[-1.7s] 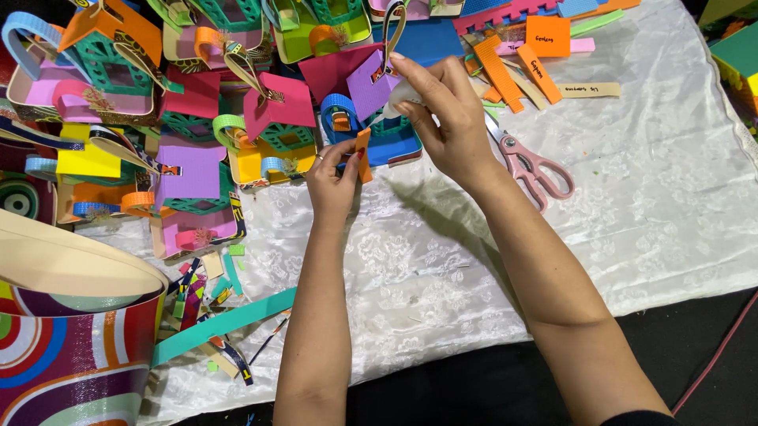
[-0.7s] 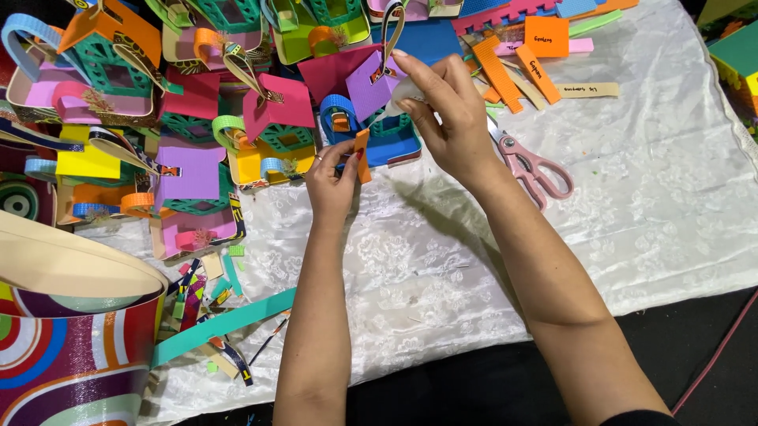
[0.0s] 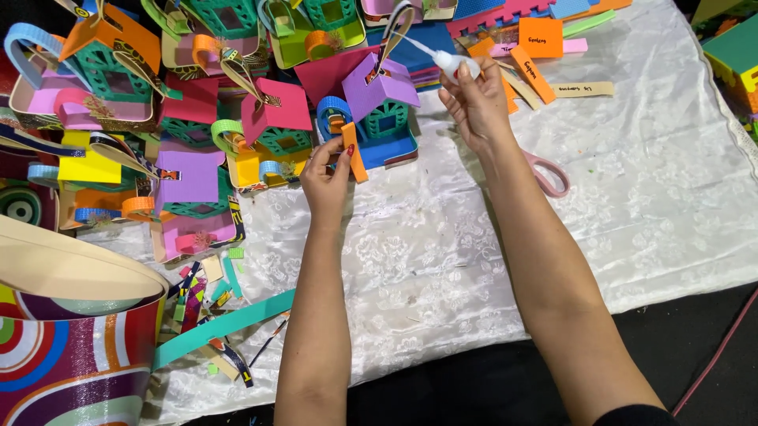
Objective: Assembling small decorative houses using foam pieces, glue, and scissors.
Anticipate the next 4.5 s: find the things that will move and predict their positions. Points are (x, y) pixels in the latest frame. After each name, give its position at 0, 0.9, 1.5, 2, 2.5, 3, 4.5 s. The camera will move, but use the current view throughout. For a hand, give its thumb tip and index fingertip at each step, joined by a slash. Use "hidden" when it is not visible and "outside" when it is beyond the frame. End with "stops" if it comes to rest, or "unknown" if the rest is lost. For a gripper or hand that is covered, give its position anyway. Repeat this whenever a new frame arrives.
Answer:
white glue bottle with long nozzle: (459, 66) (464, 69) (445, 106) (439, 107) (443, 118) (442, 121) (433, 121)
right hand: (462, 66)/(471, 66) (465, 70)/(469, 59) (449, 103)/(452, 86) (431, 110)/(445, 86) (428, 127)/(438, 106) (431, 130)/(441, 103) (430, 123)/(449, 94)

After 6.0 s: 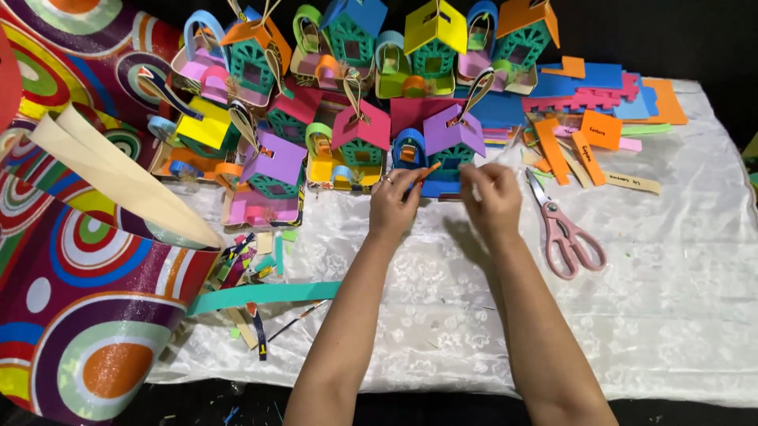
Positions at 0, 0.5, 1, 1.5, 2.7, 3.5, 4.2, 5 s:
orange foam strip: (428, 173) (436, 180) (443, 178) (443, 184) (455, 170) (452, 176) (449, 177) (445, 173)
left hand: (421, 184)/(426, 170) (427, 185)/(436, 177) (432, 188)/(439, 170) (440, 199)/(445, 185) (430, 198)/(439, 196) (434, 211)/(439, 210) (432, 210)/(440, 210) (437, 198)/(435, 185)
right hand: (469, 173)/(461, 168) (447, 177)/(446, 181) (452, 183)/(455, 176) (450, 187)/(444, 169) (451, 183)/(449, 172) (449, 188)/(447, 176) stops

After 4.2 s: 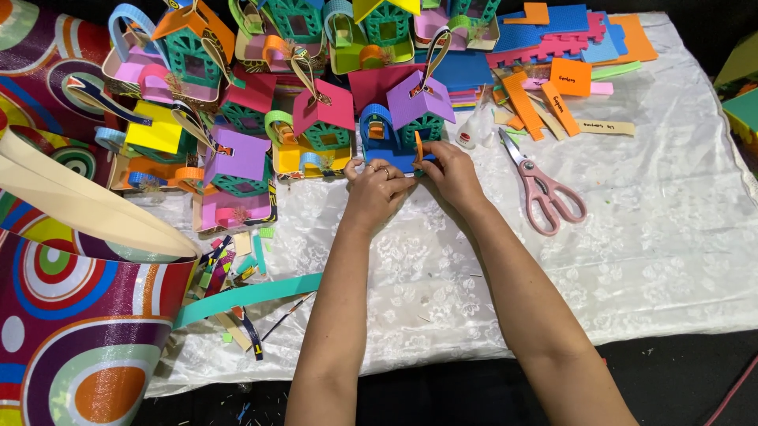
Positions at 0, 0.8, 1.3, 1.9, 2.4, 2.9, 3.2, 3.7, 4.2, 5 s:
orange foam strip: (419, 149) (415, 145) (416, 142) (414, 142) (416, 143) (415, 143) (416, 143) (393, 140) (398, 150) (397, 154)
left hand: (406, 186)/(415, 184) (410, 172)/(406, 159) (409, 171)/(411, 158) (406, 170)/(410, 157) (367, 162)/(375, 144) (387, 167)/(398, 150) (383, 165)/(391, 135) (378, 161)/(385, 133) (385, 164)/(386, 156) (390, 170)/(392, 162)
right hand: (419, 161)/(417, 150) (416, 160)/(415, 147) (417, 159)/(417, 144) (417, 161)/(417, 143) (415, 162)/(424, 126) (418, 166)/(414, 136) (417, 166)/(416, 129) (411, 152)/(396, 141) (416, 155)/(404, 144) (416, 161)/(400, 149)

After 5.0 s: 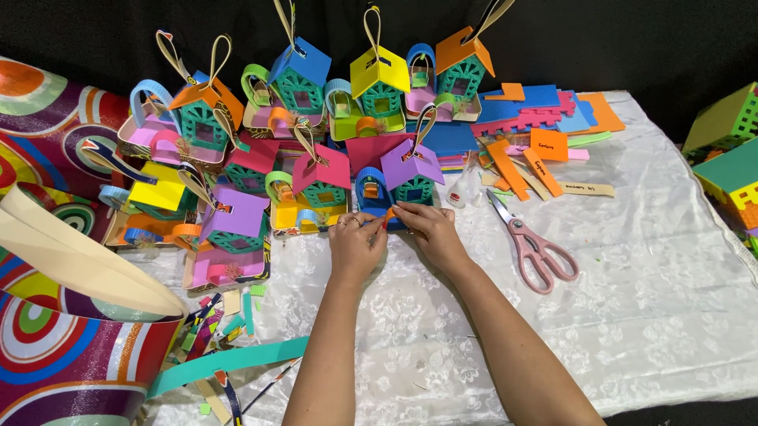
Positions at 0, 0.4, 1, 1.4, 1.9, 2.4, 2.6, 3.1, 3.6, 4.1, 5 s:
orange foam strip: (390, 214) (388, 215) (392, 214) (394, 213) (394, 214) (386, 212) (391, 206) (398, 204) (398, 202) (400, 202) (405, 199)
left hand: (382, 230)/(385, 222) (381, 228)/(385, 210) (382, 224)/(385, 209) (382, 223)/(385, 209) (382, 223)/(385, 211) (383, 221)/(369, 199) (386, 215)/(377, 197) (400, 216)/(390, 199) (401, 216)/(389, 194) (403, 216)/(395, 200) (410, 216)/(402, 191)
right hand: (407, 222)/(392, 210) (406, 225)/(390, 209) (401, 224)/(395, 210) (403, 224)/(396, 210) (402, 222)/(397, 211) (406, 221)/(398, 208) (404, 224)/(400, 209) (447, 197)/(472, 180) (457, 193)/(467, 189) (458, 189)/(471, 184) (460, 185)/(465, 174)

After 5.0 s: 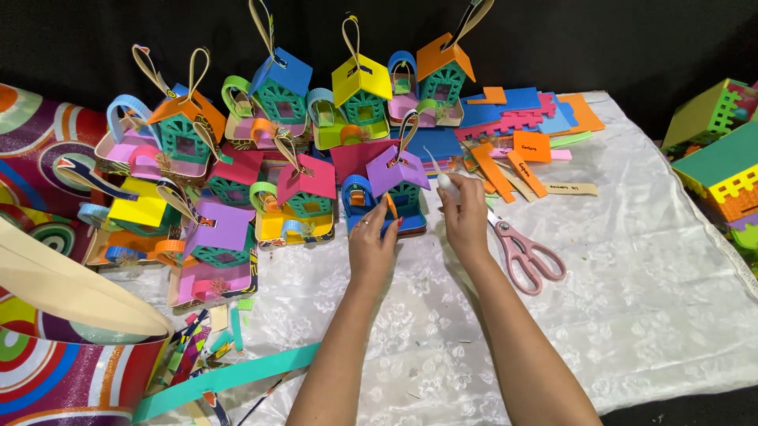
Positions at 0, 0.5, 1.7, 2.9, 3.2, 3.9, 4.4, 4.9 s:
white glue bottle with long nozzle: (449, 188) (453, 172) (449, 163) (464, 161) (463, 158) (472, 157) (461, 156) (455, 159)
right hand: (444, 190)/(449, 179) (448, 176)/(446, 163) (452, 161)/(435, 160) (475, 158)/(474, 157) (473, 153)/(475, 148) (489, 149)/(498, 124) (470, 153)/(476, 138) (460, 158)/(468, 141)

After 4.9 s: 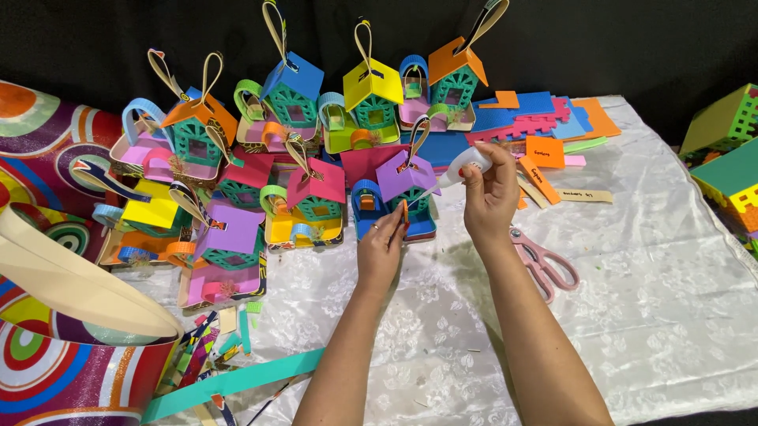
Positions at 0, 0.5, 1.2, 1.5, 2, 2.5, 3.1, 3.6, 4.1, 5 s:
white glue bottle with long nozzle: (468, 164) (467, 164) (465, 166) (467, 166) (469, 165) (469, 165) (471, 165) (528, 166) (509, 166) (465, 179)
right hand: (473, 163)/(482, 146) (470, 166)/(480, 149) (469, 167)/(479, 150) (473, 168)/(482, 150) (475, 164)/(484, 148) (475, 166)/(483, 149) (476, 164)/(486, 148) (548, 168)/(546, 166) (521, 163)/(510, 164) (455, 185)/(470, 171)

